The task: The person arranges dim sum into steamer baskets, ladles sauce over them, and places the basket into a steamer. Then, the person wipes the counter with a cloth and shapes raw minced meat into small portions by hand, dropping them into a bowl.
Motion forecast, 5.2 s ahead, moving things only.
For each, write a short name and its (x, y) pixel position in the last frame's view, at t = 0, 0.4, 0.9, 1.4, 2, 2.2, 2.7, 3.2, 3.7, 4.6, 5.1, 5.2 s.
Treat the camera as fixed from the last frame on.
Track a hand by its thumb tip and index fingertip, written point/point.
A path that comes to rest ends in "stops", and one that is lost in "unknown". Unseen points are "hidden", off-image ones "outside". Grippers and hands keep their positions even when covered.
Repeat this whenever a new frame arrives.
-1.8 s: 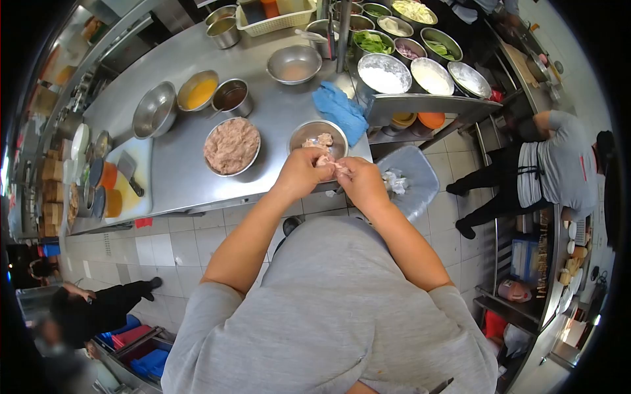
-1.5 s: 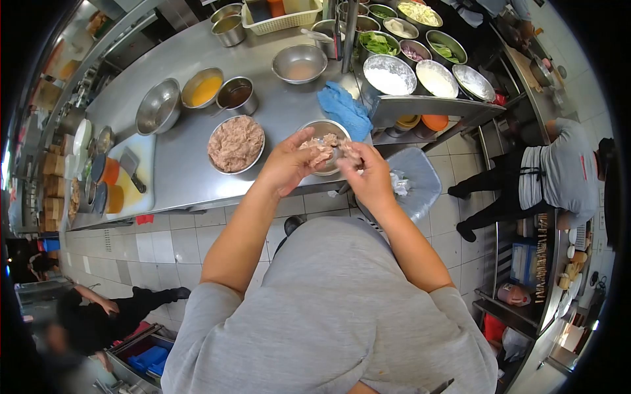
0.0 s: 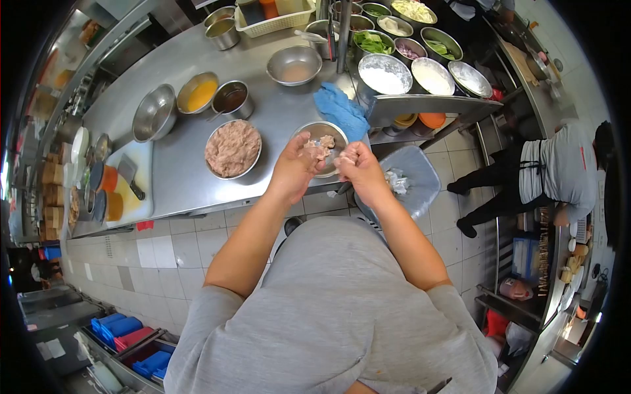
lump of raw minced meat: (346, 160) (329, 166) (351, 156) (331, 174) (359, 166) (350, 166) (318, 175) (312, 168) (314, 159) hidden hidden hidden
left hand: (314, 142)/(317, 137) (320, 152)/(331, 154) (287, 132)/(292, 150) (321, 158)/(332, 160) (319, 153)/(318, 147) (322, 142)/(326, 138) (313, 152)/(330, 153) (304, 149)/(313, 161) (306, 144)/(320, 139) (296, 135)/(303, 134) (248, 157)/(230, 138) (246, 156)/(231, 138)
right hand: (338, 156)/(344, 153) (336, 162)/(334, 153) (340, 158)/(341, 156) (327, 176)/(329, 166) (350, 172)/(357, 156) (349, 175)/(352, 156) (327, 177)/(321, 167) (316, 175)/(315, 165) (317, 169)/(323, 149) (363, 148)/(372, 143) (328, 184)/(330, 162) (325, 182)/(327, 161)

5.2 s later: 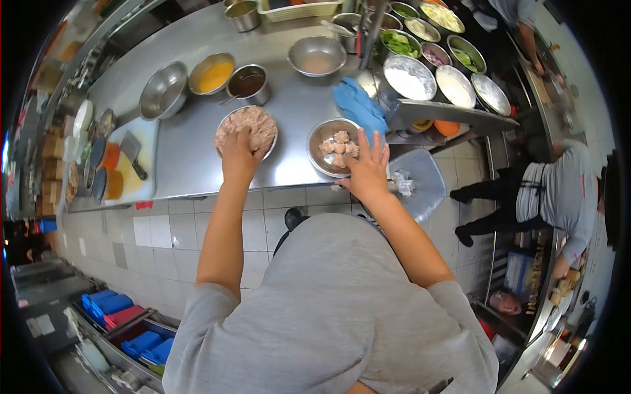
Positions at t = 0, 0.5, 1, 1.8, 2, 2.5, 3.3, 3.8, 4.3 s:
steel bowl of minced meat: (246, 133) (241, 142) (255, 151) (258, 147) stops
lump of raw minced meat: hidden hidden hidden (194, 138) (236, 142) (292, 152) (310, 153) (317, 148) (334, 148)
left hand: (260, 146)/(246, 126) (250, 138)/(238, 122) (270, 158)/(264, 149) (209, 147)/(207, 137) (237, 157)/(233, 132) (294, 161)/(292, 137) (298, 155)/(298, 146) (288, 137)/(288, 133) (289, 139)/(292, 136)
right hand: (340, 181)/(345, 159) (320, 177)/(327, 154) (267, 177)/(261, 147) (261, 147)/(262, 128) (252, 128)/(254, 112) (298, 138)/(281, 133) (306, 160)/(308, 143) (320, 149)/(323, 134) (328, 151)/(332, 138)

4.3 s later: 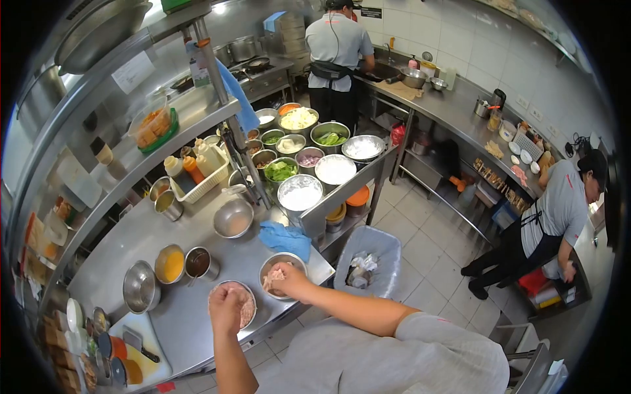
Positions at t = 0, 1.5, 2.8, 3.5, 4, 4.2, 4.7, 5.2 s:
lump of raw minced meat: (274, 279) (304, 272) (319, 276) (297, 293) (292, 284) (292, 283) (295, 277) (316, 254)
left hand: (241, 289)/(242, 286) (215, 287)/(219, 282) (248, 260)/(259, 258) (293, 295)/(293, 297) (285, 287)/(289, 281) (292, 286)/(291, 275) (295, 282)/(292, 274) (231, 272)/(228, 266)
right hand: (271, 283)/(269, 273) (310, 257)/(304, 258) (319, 266)/(314, 266) (300, 299)/(292, 285) (297, 287)/(292, 276) (298, 285)/(293, 275) (297, 279)/(293, 274) (313, 262)/(311, 251)

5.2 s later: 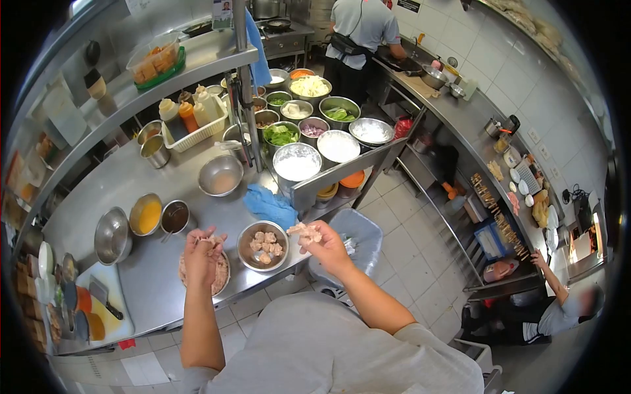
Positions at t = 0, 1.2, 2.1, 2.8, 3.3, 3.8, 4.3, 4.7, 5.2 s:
lump of raw minced meat: (307, 233) (297, 255) (283, 268) (291, 264) (278, 256) (280, 260) (282, 267) (277, 273) (304, 251)
left hand: (210, 236)/(208, 229) (200, 232)/(210, 236) (272, 261)/(271, 265) (273, 260)/(270, 253) (274, 260)/(276, 254) (275, 262)/(277, 255) (277, 265)/(277, 260) (273, 271)/(272, 268) (222, 263)/(223, 254)
right hand: (301, 241)/(301, 229) (296, 242)/(293, 243) (273, 270)/(275, 263) (288, 268)/(286, 246) (284, 263)/(279, 246) (286, 265)/(280, 250) (283, 269)/(276, 252) (280, 273)/(275, 265) (302, 244)/(300, 241)

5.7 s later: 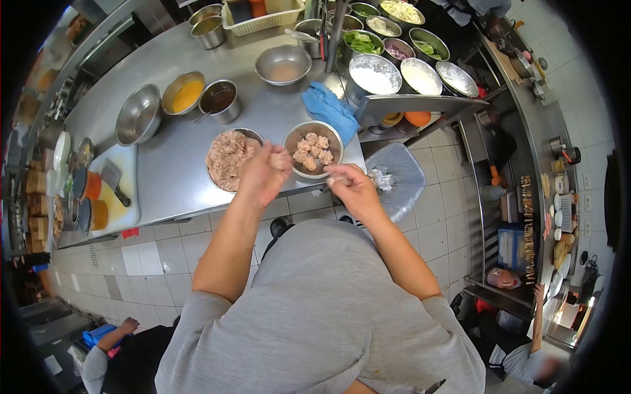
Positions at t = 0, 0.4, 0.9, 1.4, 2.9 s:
lump of raw minced meat: (338, 179) (328, 188) (360, 174) (356, 170) (360, 166)
left hand: (270, 140)/(273, 151) (322, 172)/(330, 179) (305, 163)/(303, 152) (267, 127)/(280, 139) (249, 144)/(256, 138)
right hand: (331, 179)/(329, 168) (324, 190)/(329, 182) (349, 180)/(356, 163) (352, 175)/(355, 154) (350, 172)/(358, 150)

